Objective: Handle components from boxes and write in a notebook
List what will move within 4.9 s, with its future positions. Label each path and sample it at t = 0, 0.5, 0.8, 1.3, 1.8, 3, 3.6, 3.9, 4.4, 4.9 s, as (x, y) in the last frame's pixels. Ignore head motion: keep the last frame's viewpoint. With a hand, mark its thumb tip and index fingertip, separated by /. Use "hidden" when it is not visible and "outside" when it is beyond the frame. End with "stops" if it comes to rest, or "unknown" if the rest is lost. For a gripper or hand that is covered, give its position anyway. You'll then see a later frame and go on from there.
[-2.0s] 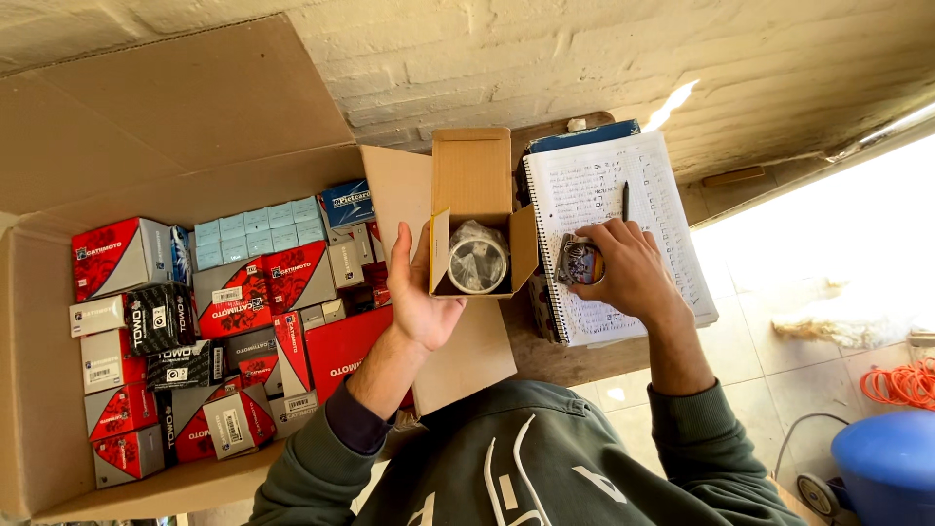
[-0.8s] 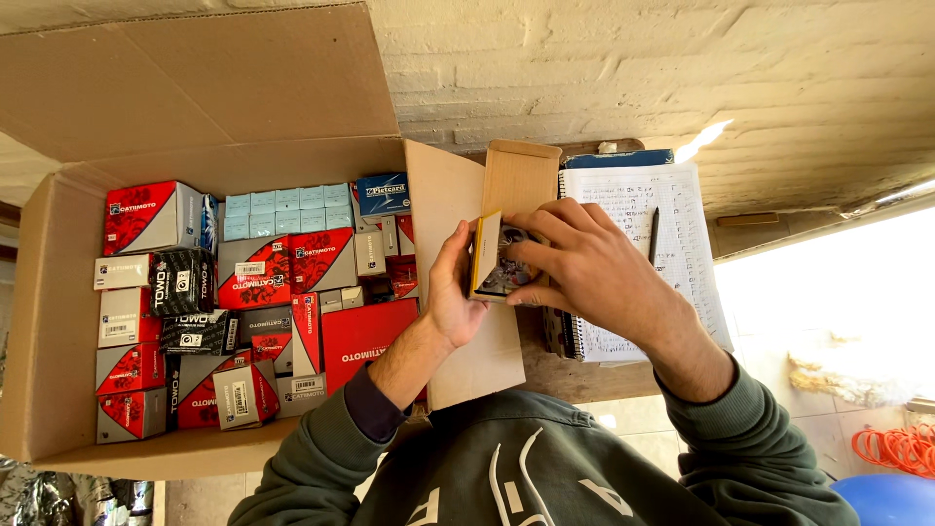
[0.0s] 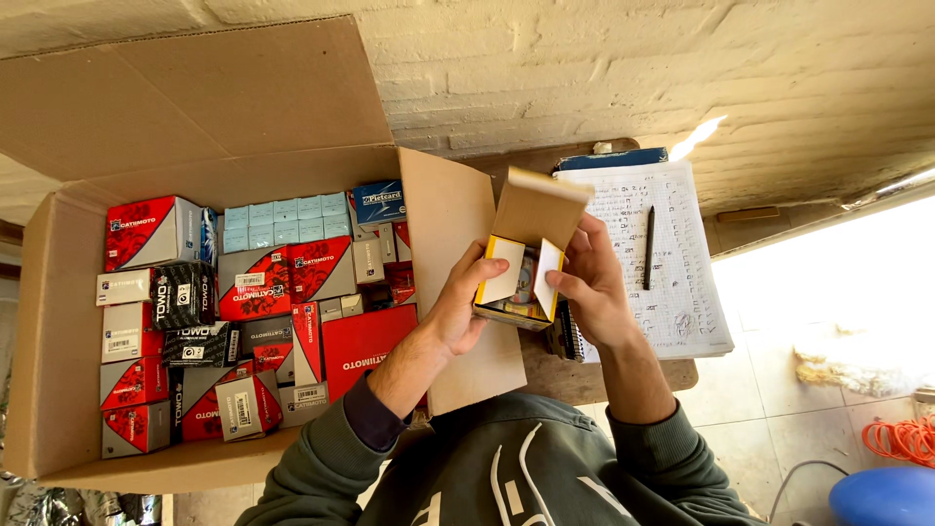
small yellow cardboard box: (523, 270) (524, 289) (518, 282) (524, 278) (526, 283) (490, 252) (487, 251) (490, 251) stops
black pen: (649, 247) (649, 247) (649, 247) (649, 247) (649, 247) (665, 236) (690, 231) (689, 230) (690, 217) (685, 224)
left hand: (505, 264)/(512, 246) (494, 250)/(517, 260) (488, 244)/(515, 253) (495, 238)/(514, 255) (504, 256)/(513, 261) (475, 251)/(476, 231) (474, 239)/(471, 233) (478, 239)/(472, 234) stops
right hand: (549, 277)/(564, 216) (537, 282)/(545, 268) (535, 322)/(524, 284) (559, 263)/(549, 258) (515, 325)/(530, 273) (641, 236)/(651, 235) (659, 221)/(662, 222) (658, 220)/(663, 221) (667, 213)/(664, 204) (677, 217)/(662, 208)

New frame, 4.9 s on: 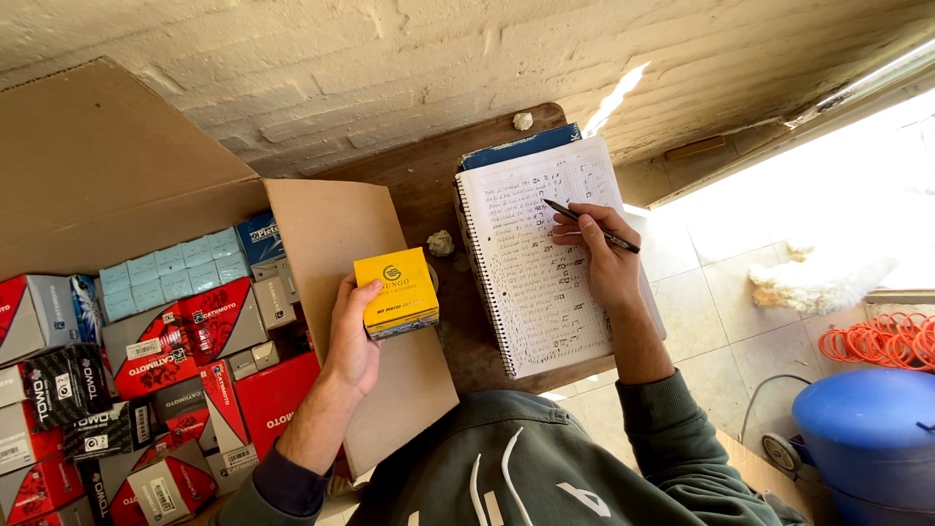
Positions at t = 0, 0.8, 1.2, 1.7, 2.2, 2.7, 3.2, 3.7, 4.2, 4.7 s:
black pen: (592, 226) (607, 259) (608, 272) (610, 276) (610, 286) (616, 298) (623, 307) (546, 259) (537, 260) (545, 265)
right hand: (585, 215)/(571, 206) (597, 245)/(585, 236) (598, 257)/(588, 248) (598, 260)/(588, 250) (597, 270)/(588, 261) (599, 280)/(594, 273) (599, 285)/(597, 285) (508, 253)/(511, 247) stops

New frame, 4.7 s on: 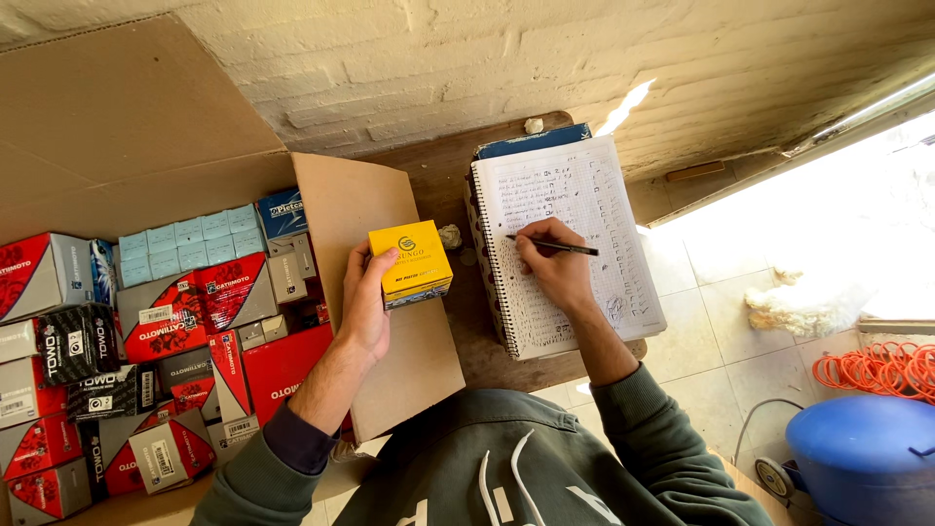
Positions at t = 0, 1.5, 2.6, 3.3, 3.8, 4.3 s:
small yellow cardboard box: (409, 263) outside outside outside outside outside
left hand: (396, 251)/(384, 239) outside outside outside unknown
right hand: (519, 240)/(518, 235) outside outside outside outside outside

